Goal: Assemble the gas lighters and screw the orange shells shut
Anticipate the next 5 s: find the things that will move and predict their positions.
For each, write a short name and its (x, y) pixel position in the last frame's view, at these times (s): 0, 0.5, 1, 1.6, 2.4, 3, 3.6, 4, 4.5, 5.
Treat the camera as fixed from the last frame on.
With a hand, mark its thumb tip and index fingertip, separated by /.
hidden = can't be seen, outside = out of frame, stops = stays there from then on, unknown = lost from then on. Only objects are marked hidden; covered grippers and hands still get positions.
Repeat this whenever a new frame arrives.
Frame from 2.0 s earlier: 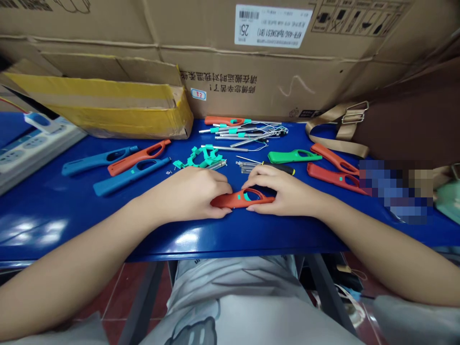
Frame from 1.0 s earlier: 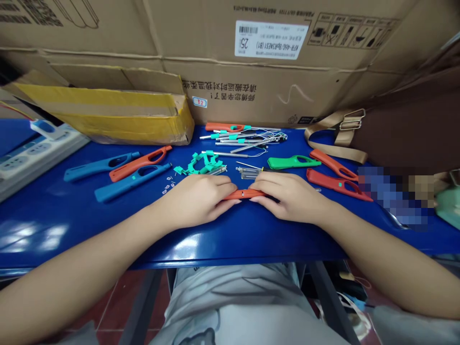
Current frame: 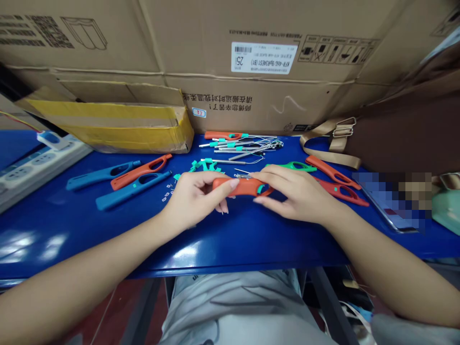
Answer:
orange gas lighter: (246, 187) (248, 195) (244, 191) (235, 181) (241, 189) (235, 186) (235, 186) (237, 184) (248, 193) (256, 197)
left hand: (239, 185)/(236, 194) (242, 206)/(251, 193) (236, 200)/(245, 191) (229, 187)/(230, 183) (233, 192)/(233, 189) (231, 187)/(230, 187) (234, 188)/(232, 190) (236, 189)/(235, 186) (242, 203)/(243, 193) (242, 196)/(248, 199)
right hand: (258, 199)/(250, 181) (259, 202)/(246, 187) (265, 198)/(260, 191) (281, 184)/(278, 168) (268, 197)/(283, 205) (258, 192)/(264, 196) (261, 194)/(263, 192) (266, 191)/(263, 186) (262, 205)/(257, 193) (261, 189)/(259, 194)

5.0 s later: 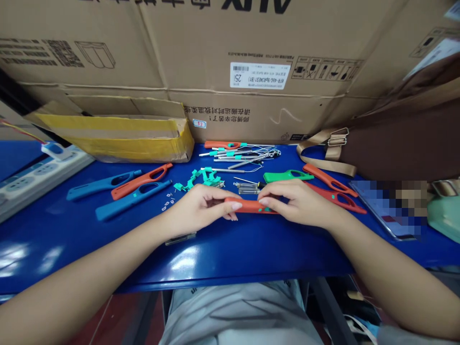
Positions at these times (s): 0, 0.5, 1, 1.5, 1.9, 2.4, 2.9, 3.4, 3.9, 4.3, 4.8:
orange gas lighter: (256, 206) (260, 216) (259, 216) (259, 221) (261, 221) (265, 219) stops
black and yellow screwdriver: (260, 185) (271, 187) (261, 172) (197, 190) (201, 181) (262, 164) (267, 170) (269, 171) (275, 170) (274, 174) (268, 181)
left hand: (242, 206)/(248, 208) (233, 225)/(241, 207) (235, 225)/(237, 216) (240, 229)/(242, 216) (240, 231)/(243, 216) (235, 192)/(246, 201) (225, 181)/(232, 184) (235, 186)/(231, 193) (242, 205)/(243, 202) (243, 206)/(243, 205) (238, 207)/(240, 209)
right hand: (261, 198)/(258, 202) (269, 192)/(269, 187) (263, 181)/(261, 175) (209, 190)/(206, 188) (214, 180)/(212, 178) (275, 152)/(277, 158) (277, 158)/(280, 164) (279, 156)/(283, 164) (289, 146)/(287, 160) (285, 151)/(287, 164) (278, 163)/(278, 169)

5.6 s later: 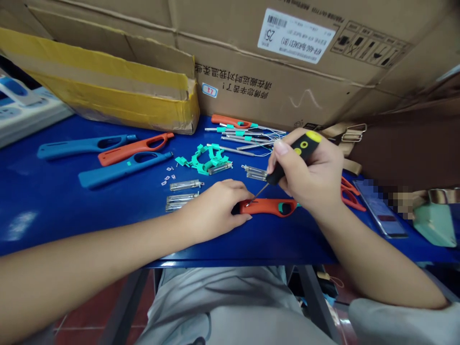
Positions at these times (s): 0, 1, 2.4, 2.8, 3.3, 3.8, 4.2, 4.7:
black and yellow screwdriver: (279, 171) (269, 174) (274, 174) (277, 177) (289, 174) (277, 180) (270, 180) (276, 179)
right hand: (273, 143)/(276, 163) (270, 179)/(261, 143) (283, 172)/(273, 129) (287, 175)/(267, 144) (278, 178)/(273, 146) (286, 180)/(270, 147) (287, 184)/(260, 160) (273, 188)/(279, 160)

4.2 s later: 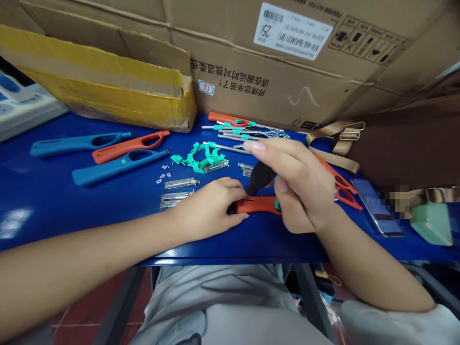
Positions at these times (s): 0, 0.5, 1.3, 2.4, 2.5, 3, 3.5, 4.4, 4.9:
black and yellow screwdriver: (260, 177) (266, 176) (268, 178) (272, 178) (266, 176) (263, 174) (264, 175) (264, 177) (271, 178)
right hand: (278, 182)/(249, 157) (265, 185)/(268, 157) (261, 191)/(255, 160) (260, 187)/(258, 166) (269, 183)/(255, 158) (268, 180)/(254, 150) (274, 177)/(251, 155) (277, 176)/(247, 161) (253, 188)/(256, 169)

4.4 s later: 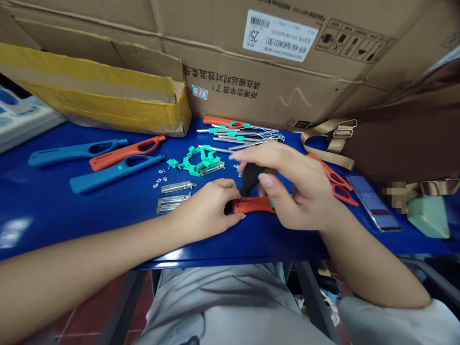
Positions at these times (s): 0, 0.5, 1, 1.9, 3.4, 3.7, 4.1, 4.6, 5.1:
orange gas lighter: (262, 205) (255, 206) (261, 206) (262, 193) (233, 119) stops
black and yellow screwdriver: (251, 177) (259, 178) (291, 137) (275, 168) (272, 172) stops
blue lighter shell half with slot: (115, 174) (115, 174) (115, 174) (115, 174) (115, 174) (115, 174) (115, 174) (136, 156) (261, 199)
left hand: (241, 212)/(244, 208) (241, 211)/(241, 211) (233, 215)/(244, 203) (238, 189)/(246, 180) (223, 123)/(223, 113) (224, 125)/(223, 114) (147, 165)/(146, 163) (129, 171)/(146, 154) (253, 206)/(251, 208)
right hand: (265, 176)/(235, 163) (242, 189)/(244, 170) (301, 124)/(309, 119) (271, 175)/(269, 170) (247, 139)/(243, 132) (283, 136)/(280, 139) (279, 149)/(282, 156) (277, 153)/(275, 160) (259, 215)/(253, 196)

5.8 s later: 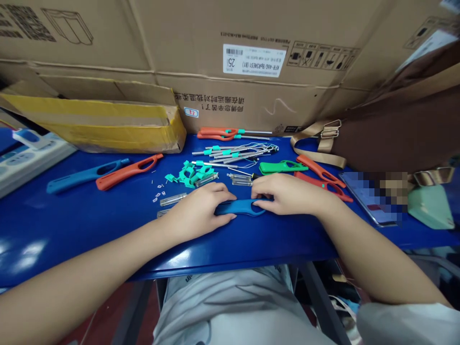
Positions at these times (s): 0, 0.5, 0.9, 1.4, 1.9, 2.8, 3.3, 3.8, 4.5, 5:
blue lighter shell half with slot: (240, 207) (254, 194) (249, 199) (262, 228) (246, 217) (245, 215) (240, 217) stops
blue lighter shell half: (240, 211) (242, 211) (242, 211) (242, 200) (242, 195) stops
metal nozzle tube with teal collar and wires: hidden hidden hidden hidden hidden hidden (227, 156) (231, 151) (256, 165) (262, 159)
left hand: (234, 214)/(239, 203) (241, 196)/(240, 192) (236, 191)/(231, 210) (230, 208)/(241, 201) (238, 206)/(240, 202) (239, 224)/(237, 214) (206, 164)/(209, 162) (218, 158)/(219, 157) (250, 167)/(250, 160) (269, 146)/(266, 150)
right hand: (259, 202)/(259, 207) (269, 205)/(268, 211) (258, 192)/(261, 200) (273, 230)/(287, 226) (249, 207)/(270, 204) (264, 169)/(261, 166) (252, 166)/(251, 167) (254, 143)/(255, 146) (274, 123)/(275, 132) (298, 100)/(293, 111)

